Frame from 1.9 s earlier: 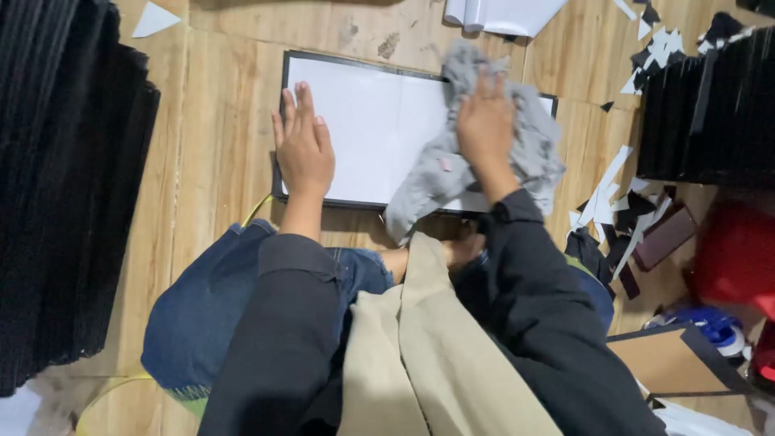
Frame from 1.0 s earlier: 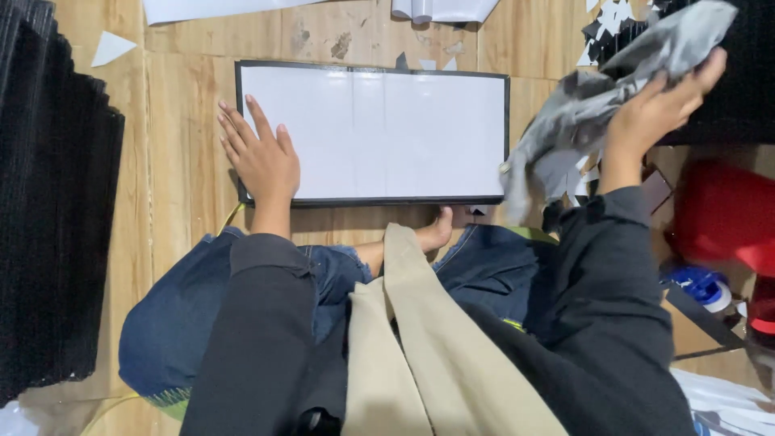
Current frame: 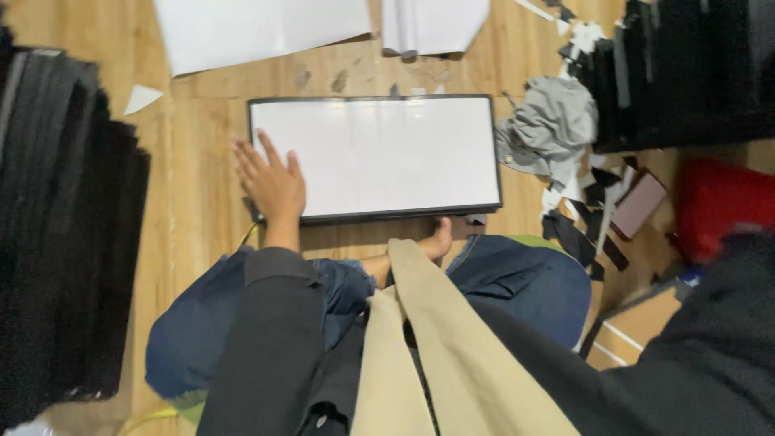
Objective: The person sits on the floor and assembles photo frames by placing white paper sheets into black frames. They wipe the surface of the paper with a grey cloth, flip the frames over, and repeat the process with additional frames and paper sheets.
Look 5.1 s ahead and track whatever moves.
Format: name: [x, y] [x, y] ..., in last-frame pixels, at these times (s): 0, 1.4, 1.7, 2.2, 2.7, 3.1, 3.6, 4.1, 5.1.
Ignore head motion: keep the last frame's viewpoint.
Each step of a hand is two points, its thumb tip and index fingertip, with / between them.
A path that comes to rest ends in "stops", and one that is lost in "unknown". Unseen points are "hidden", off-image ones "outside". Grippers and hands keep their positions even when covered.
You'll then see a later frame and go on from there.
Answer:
flat white paper sheet: [264, 29] [264, 29] [264, 29] [264, 29] [247, 18] [314, 26] [415, 96] [434, 104] [384, 148]
black-edged cardboard frame: hidden [386, 157] [371, 152] stops
left hand: [293, 156]/[259, 135] [265, 122]/[240, 102] [272, 118]/[245, 90] [269, 115]/[246, 89] [280, 113]/[241, 85] [235, 111]/[219, 101] [253, 115]/[213, 121] [208, 90]/[203, 90] [235, 155]/[246, 112]

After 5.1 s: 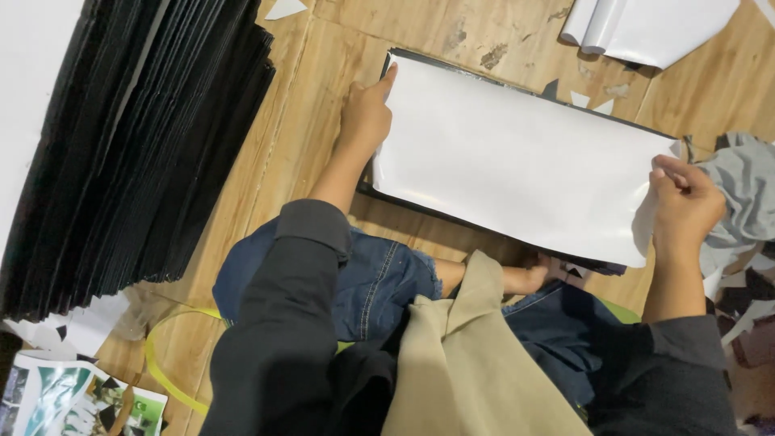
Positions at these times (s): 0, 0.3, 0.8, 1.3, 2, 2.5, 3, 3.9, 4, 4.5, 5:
grey cloth: [741, 194] [741, 194] [741, 194] [741, 194] [741, 194] [729, 202] outside [598, 237] [634, 262] [555, 189] [540, 239]
flat white paper sheet: [521, 157] [519, 152] [507, 158] stops
left hand: [363, 108]/[392, 64] [361, 106]/[392, 60] [361, 103]/[394, 64] [362, 106]/[397, 68] [379, 143]/[398, 67] [453, 120]/[454, 77] [431, 102]/[432, 64] [417, 105]/[414, 64] [417, 107]/[415, 65] [416, 104]/[410, 61] [418, 100]/[412, 58]
right hand: [658, 174]/[660, 159] [654, 168]/[654, 156] [653, 168]/[658, 153] [659, 165]/[663, 151] [611, 239]/[667, 171] [729, 225]/[759, 213] outside [617, 232]/[630, 211] [661, 248]/[692, 244] [522, 202]/[526, 163] [509, 260]/[517, 240]

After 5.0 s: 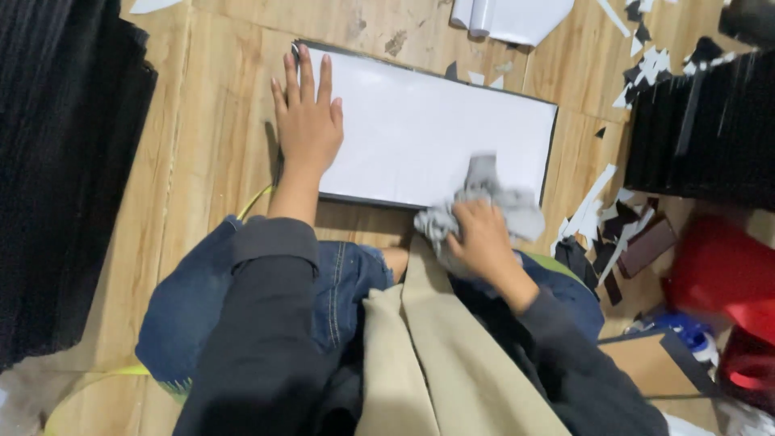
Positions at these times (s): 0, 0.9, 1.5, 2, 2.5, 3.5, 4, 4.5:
grey cloth: [482, 212] [424, 211] [406, 182] [390, 143] [372, 136] [647, 215] [618, 206] [618, 206]
black-edged cardboard frame: hidden hidden hidden hidden hidden outside [744, 194] [557, 178]
left hand: [339, 98]/[326, 55] [342, 97]/[320, 54] [286, 70]/[292, 53] [266, 70]/[278, 45] [298, 92]/[307, 61] [337, 109]/[318, 69] [342, 108]/[313, 68] [389, 110]/[406, 98]
right hand: [452, 237]/[455, 218] [411, 220]/[403, 194] [370, 186]/[366, 173] [353, 141]/[350, 124] [334, 135]/[327, 91] [739, 174]/outside unknown

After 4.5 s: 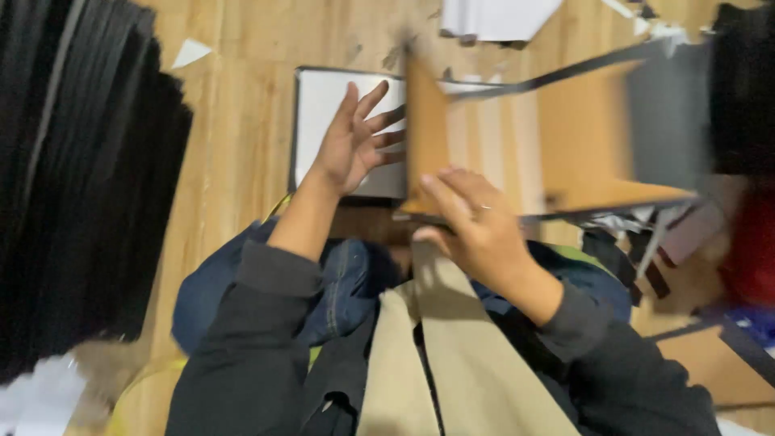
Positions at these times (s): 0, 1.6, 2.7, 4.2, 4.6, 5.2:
black-edged cardboard frame: [533, 139] [676, 393] [676, 393] [676, 393] [676, 393] hidden
black-edged cardboard frame: hidden outside [417, 140] hidden [760, 381] [760, 381]
black-edged cardboard frame: hidden hidden hidden outside outside [728, 117]
left hand: [361, 92]/[388, 87] [321, 113]/[296, 80] [314, 114]/[283, 87] [311, 95]/[278, 77] [348, 126]/[320, 88] [333, 89]/[360, 86]

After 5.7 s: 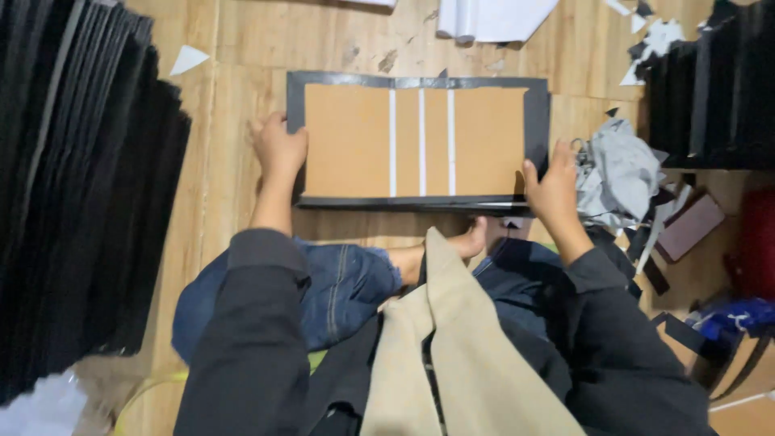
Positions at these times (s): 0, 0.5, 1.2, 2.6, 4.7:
curled white paper sheet: [494, 19] [494, 19] outside [296, 128] [509, 102]
left hand: [303, 133]/[288, 117] [316, 132]/[284, 104] [330, 121]/[302, 92] [340, 87]/[330, 102] [358, 84]/[340, 83]
right hand: [522, 166]/[552, 140] [538, 114]/[557, 92] [474, 22]/[475, 24] [431, 130]/[518, 109] unknown

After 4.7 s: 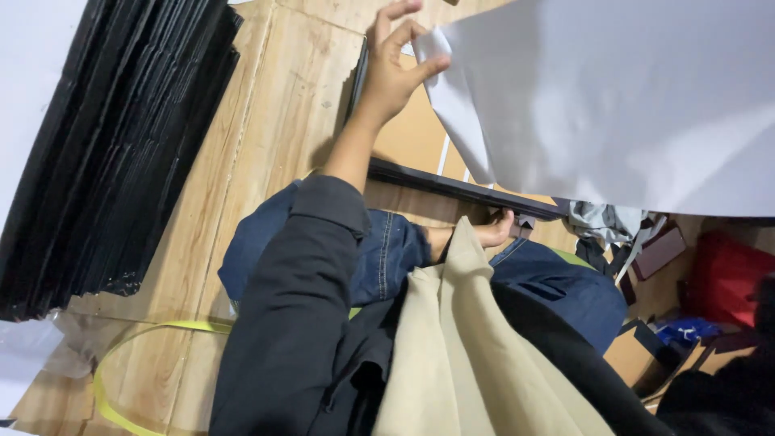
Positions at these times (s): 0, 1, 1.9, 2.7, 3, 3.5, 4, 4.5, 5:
curled white paper sheet: [618, 103] [641, 142] [542, 122] [479, 122] [477, 122] [474, 122] [467, 130] stops
left hand: [449, 58]/[429, 54] [490, 114]/[468, 130] [373, 81]/[393, 45] [355, 83]/[368, 49] [350, 79]/[369, 46] [352, 79]/[369, 41] [353, 77]/[368, 45] [359, 74]/[374, 44] [347, 78]/[370, 45]

